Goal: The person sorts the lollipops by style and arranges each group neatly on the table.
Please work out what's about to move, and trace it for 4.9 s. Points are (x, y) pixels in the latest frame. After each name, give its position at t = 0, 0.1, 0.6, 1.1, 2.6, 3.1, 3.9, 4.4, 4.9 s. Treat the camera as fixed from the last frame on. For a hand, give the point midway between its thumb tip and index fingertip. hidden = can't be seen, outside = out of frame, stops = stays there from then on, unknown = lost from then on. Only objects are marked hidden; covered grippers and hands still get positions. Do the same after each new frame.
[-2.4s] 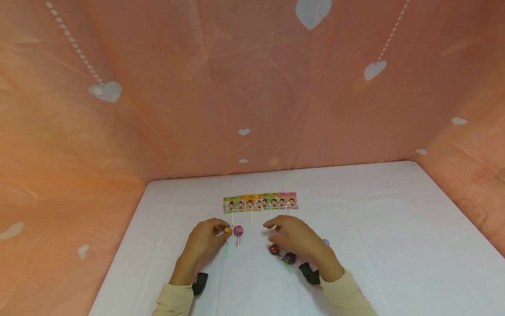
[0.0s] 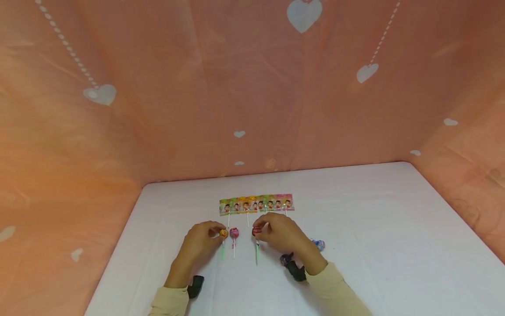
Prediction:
purple lollipop with white stick: (285, 259) (285, 259) hidden hidden (283, 256) (282, 251) (285, 252) (284, 254) (283, 246)
right hand: (251, 234) (249, 233) (243, 232) (242, 233) (278, 259) (275, 254) (277, 256) (278, 256) (279, 247)

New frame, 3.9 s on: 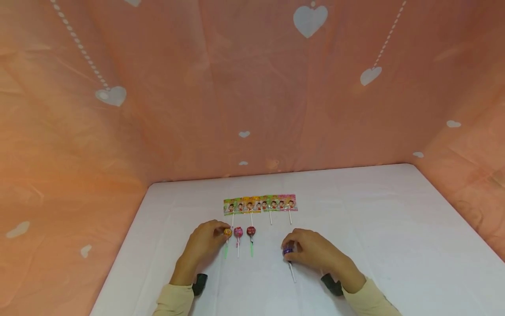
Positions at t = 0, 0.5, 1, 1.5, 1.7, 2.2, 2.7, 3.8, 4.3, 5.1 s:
purple lollipop with white stick: (288, 251) (287, 253) (286, 245) (285, 240) (282, 235) (268, 229) (266, 228) (263, 231) stops
right hand: (281, 255) (282, 255) (282, 247) (280, 242) (277, 236) (263, 230) stops

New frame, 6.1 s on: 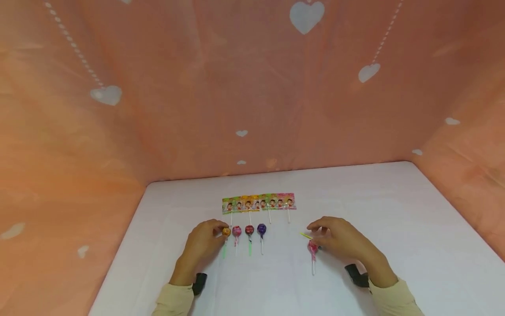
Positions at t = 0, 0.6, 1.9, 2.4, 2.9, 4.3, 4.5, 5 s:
light pink lollipop with white stick: (313, 248) (314, 247) (319, 240) (316, 237) (315, 237) (281, 226) (276, 226) (275, 228)
right hand: (308, 237) (309, 246) (315, 240) (312, 238) (310, 238) (277, 228) (271, 228) (270, 228)

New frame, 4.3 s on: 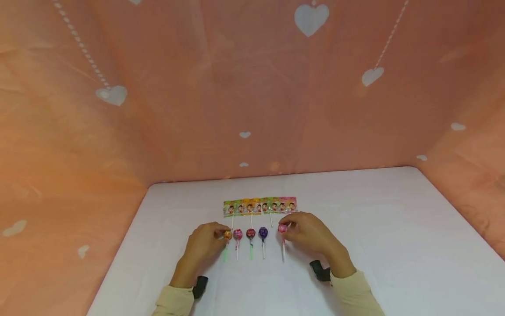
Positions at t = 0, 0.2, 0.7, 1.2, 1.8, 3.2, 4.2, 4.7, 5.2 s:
blue lollipop with yellow stick: (331, 241) (331, 241) (331, 241) (331, 241) hidden (329, 237) (329, 235) (329, 231) (329, 231)
right hand: (279, 231) (273, 231) (271, 232) (272, 231) (290, 232) (327, 238) (326, 236) stops

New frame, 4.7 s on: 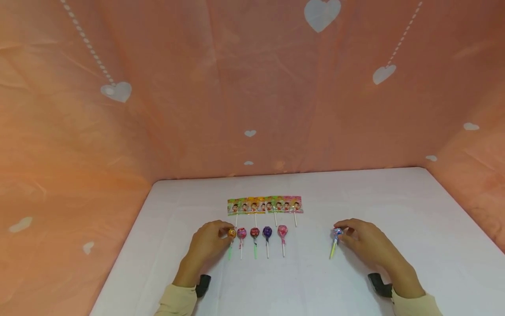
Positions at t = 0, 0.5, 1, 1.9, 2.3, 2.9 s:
blue lollipop with yellow stick: (336, 233) (336, 234) (334, 233) (304, 226) (300, 228) (297, 231)
right hand: (334, 234) (333, 234) (332, 233) (301, 225) (296, 228) (293, 231)

